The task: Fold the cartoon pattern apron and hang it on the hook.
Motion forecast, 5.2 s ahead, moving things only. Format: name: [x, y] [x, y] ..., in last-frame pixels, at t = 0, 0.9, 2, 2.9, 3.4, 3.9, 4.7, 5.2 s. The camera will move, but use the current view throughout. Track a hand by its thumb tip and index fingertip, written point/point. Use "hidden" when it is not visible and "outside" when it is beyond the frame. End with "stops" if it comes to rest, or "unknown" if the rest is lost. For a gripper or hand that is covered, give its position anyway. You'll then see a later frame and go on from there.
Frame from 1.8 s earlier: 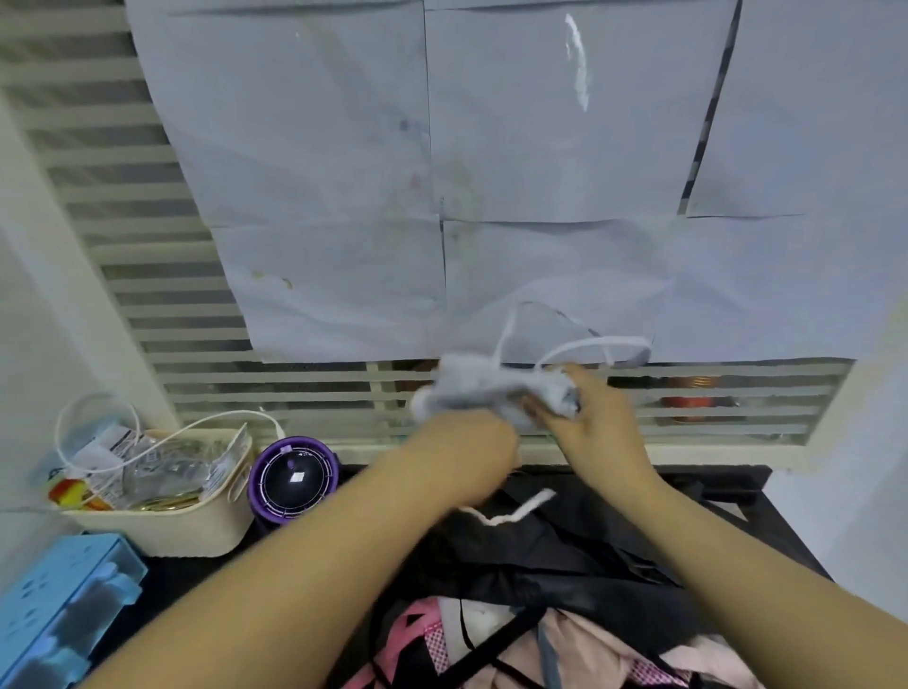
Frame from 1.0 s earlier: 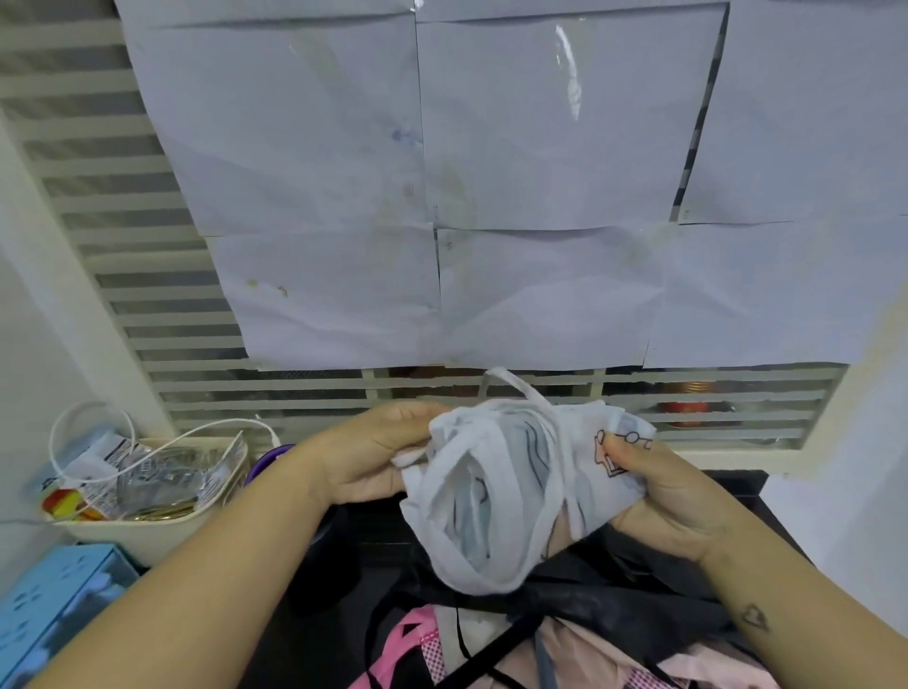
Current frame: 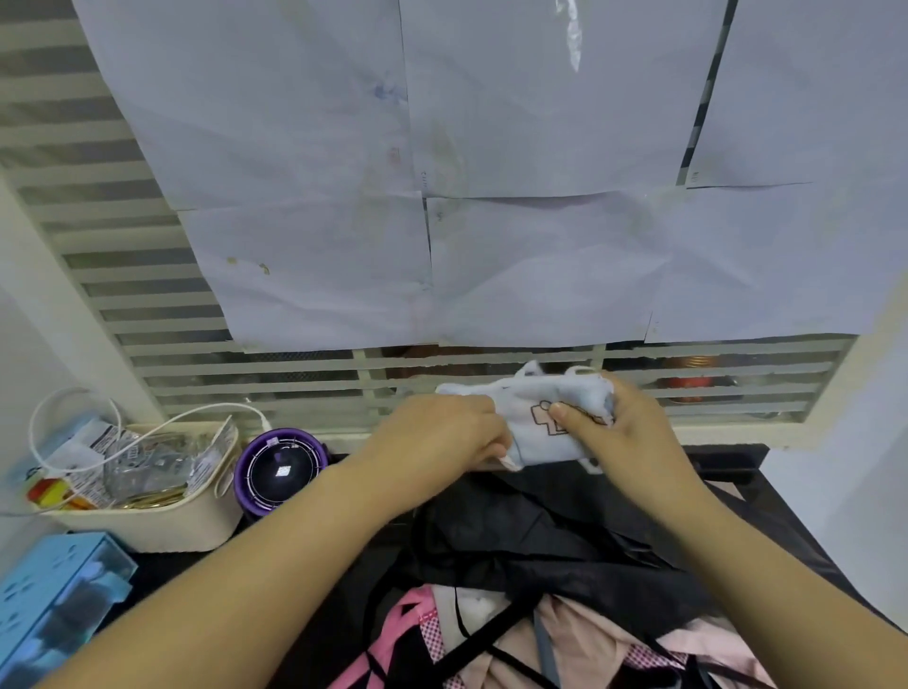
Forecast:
white cartoon-print apron: [532, 416] [499, 438] [460, 458] [421, 415] [393, 401] [355, 408] [470, 497] [484, 550]
left hand: [510, 436]/[514, 437] [485, 482]/[499, 482] [456, 443]/[478, 441] [411, 404]/[431, 397] [389, 402]/[399, 394] [358, 406]/[350, 400] [469, 492]/[465, 454] [482, 512]/[509, 505]
right hand: [550, 405]/[549, 385] [545, 422]/[540, 425] [514, 540]/[484, 466] [511, 507]/[501, 541] [460, 552]/[458, 522] [438, 566]/[430, 610] [518, 402]/[501, 395] unknown

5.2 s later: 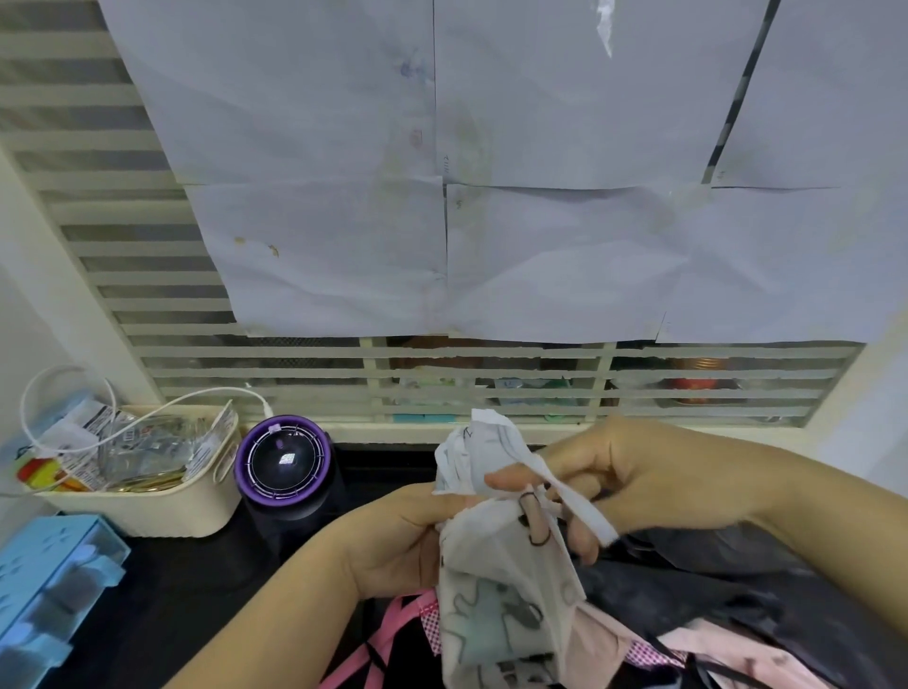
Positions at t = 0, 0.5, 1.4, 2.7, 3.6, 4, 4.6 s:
white cartoon-print apron: [504, 547] [485, 465] [490, 451] [512, 463] [533, 530] [547, 529] [539, 486]
left hand: [504, 508]/[527, 502] [473, 437]/[498, 434] [484, 448]/[475, 401] [510, 477]/[515, 425] [513, 505]/[523, 458] [530, 489]/[544, 465] [549, 557]/[533, 408]

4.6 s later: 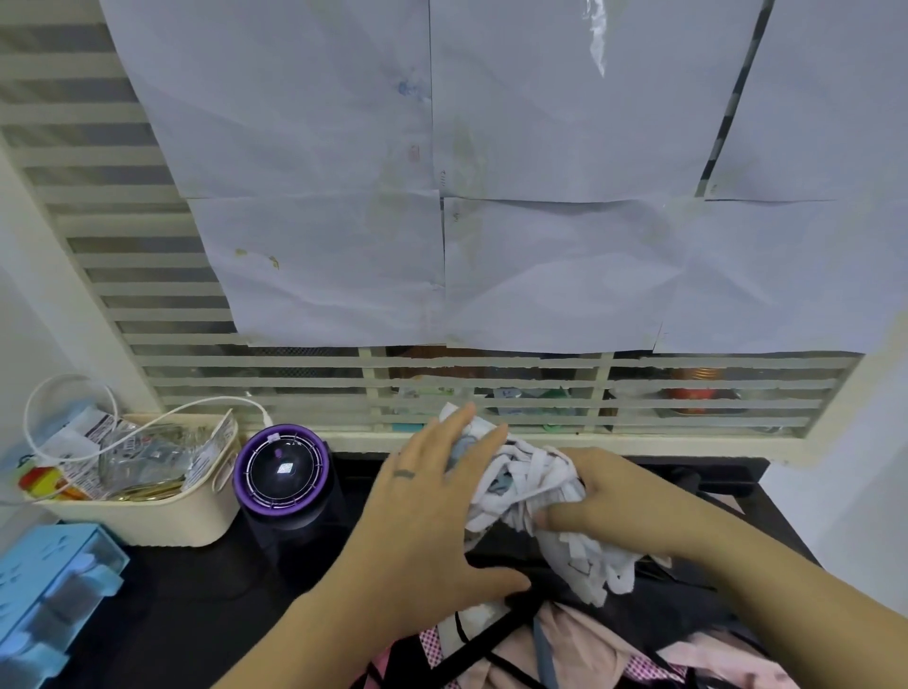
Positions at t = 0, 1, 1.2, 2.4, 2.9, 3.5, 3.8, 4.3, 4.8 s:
white cartoon-print apron: [532, 497] [534, 501] [535, 444] outside outside outside outside outside outside
left hand: [540, 568]/[525, 419] [439, 526]/[514, 530] [454, 495]/[521, 463] outside unknown
right hand: [535, 517]/[516, 498] [537, 415]/[563, 452] [532, 371]/[553, 410] outside unknown

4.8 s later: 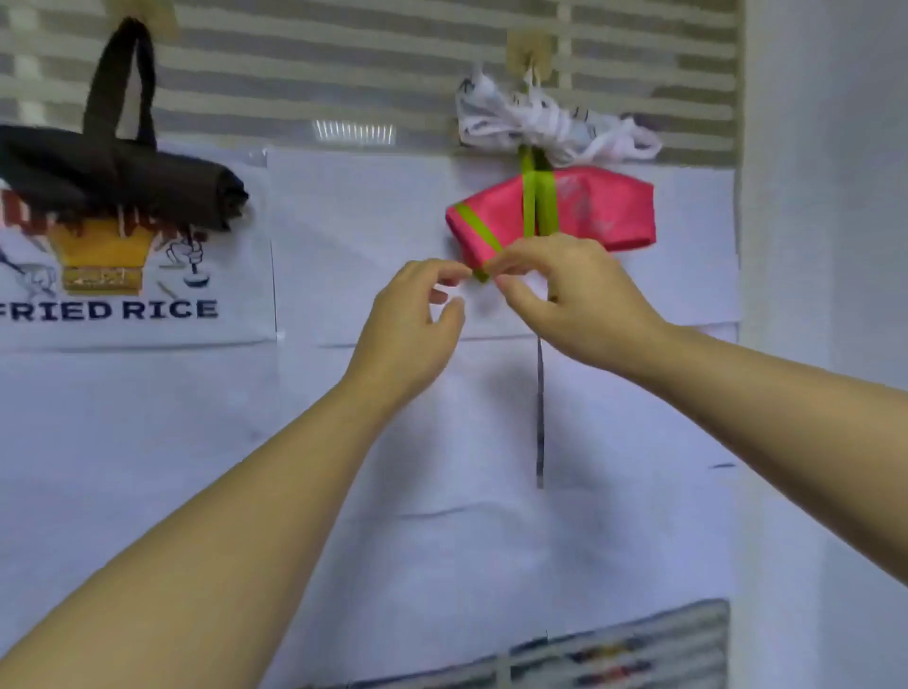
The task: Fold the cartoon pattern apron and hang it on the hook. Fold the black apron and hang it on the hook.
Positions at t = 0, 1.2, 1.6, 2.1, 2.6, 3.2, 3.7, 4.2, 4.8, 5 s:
left hand: [454, 297]/[472, 271] outside outside [342, 680]/[372, 687] [257, 646]/[256, 570] [293, 499]/[306, 497] [349, 617]/[341, 557] [222, 507]/[251, 512] outside outside
right hand: [501, 276]/[483, 270] outside outside outside [551, 565]/[572, 520] [479, 631]/[496, 469] [453, 428]/[445, 436] [537, 425]/[521, 424] [551, 557]/[520, 551] [583, 538]/[565, 555]

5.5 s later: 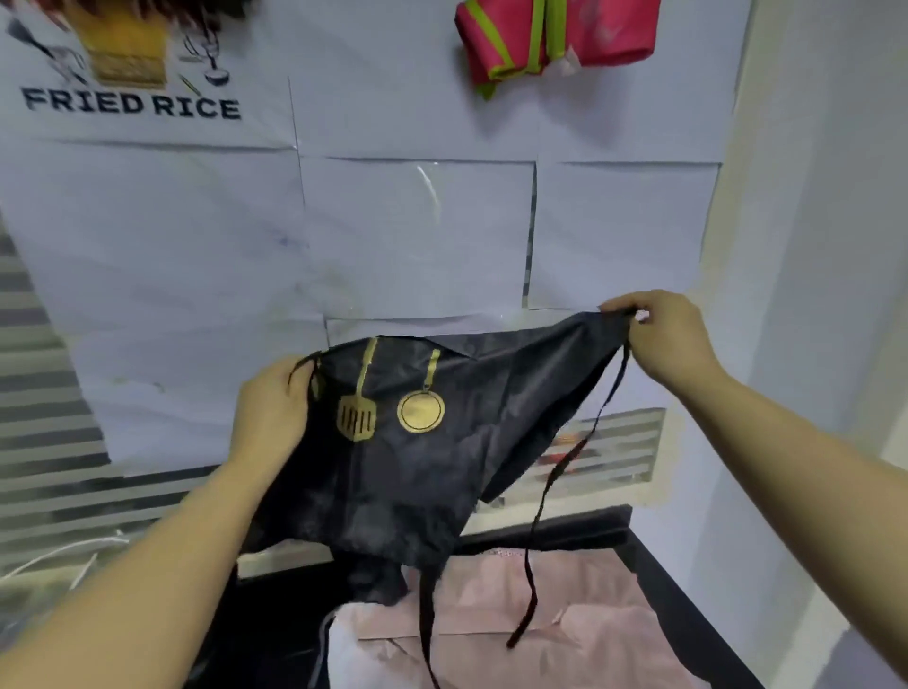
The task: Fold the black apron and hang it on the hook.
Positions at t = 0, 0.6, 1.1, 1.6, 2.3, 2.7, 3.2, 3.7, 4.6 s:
black apron with gold utensil print: [418, 440] [433, 521] [454, 610] [441, 629] [455, 524] [428, 494] [410, 476] [408, 475] [422, 487]
left hand: [300, 356]/[317, 369] [325, 513]/[314, 527] outside outside [197, 504]/[209, 473] [150, 399]/[145, 365] [137, 341]/[116, 304] [140, 348]/[142, 347] [196, 392]/[200, 364]
right hand: [634, 318]/[600, 310] [532, 336]/[534, 340] [535, 433]/[525, 412] [523, 476]/[507, 457] [610, 381]/[646, 362] [637, 367]/[668, 340] [613, 319]/[602, 310] [602, 339]/[603, 344] [573, 383]/[587, 368]

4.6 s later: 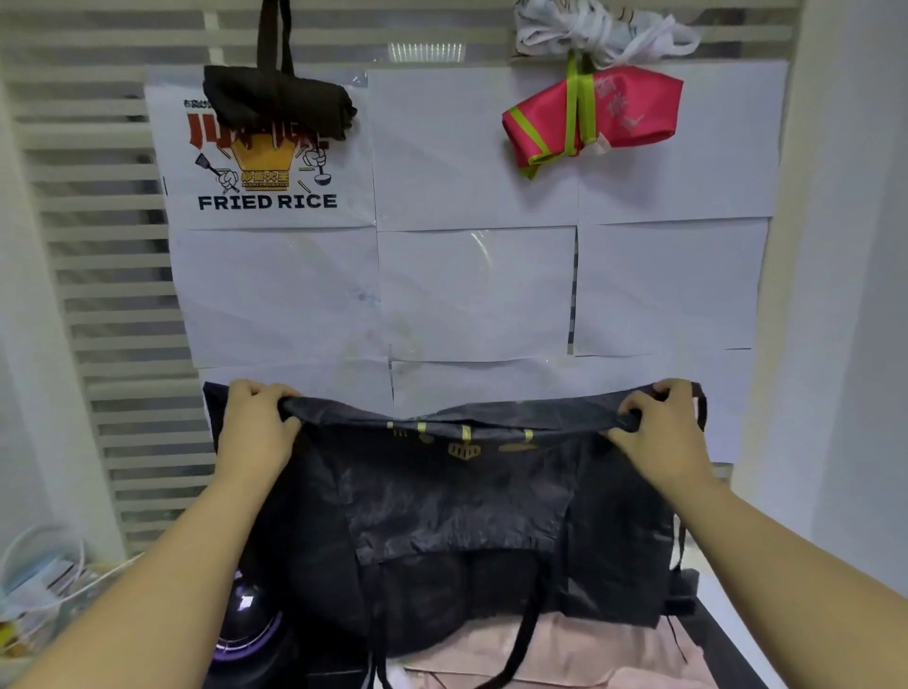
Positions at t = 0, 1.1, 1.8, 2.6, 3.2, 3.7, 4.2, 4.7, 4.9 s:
black apron with gold utensil print: [461, 511] [408, 527] [509, 665] outside outside outside outside outside outside
left hand: [287, 414]/[291, 393] [185, 318]/[194, 286] [378, 538]/[376, 543] outside outside [348, 638]/[330, 673] [338, 624]/[331, 623] [335, 664]/[334, 639] outside
right hand: [608, 425]/[623, 412] [707, 308]/[689, 272] [630, 527]/[625, 526] outside outside outside outside outside outside

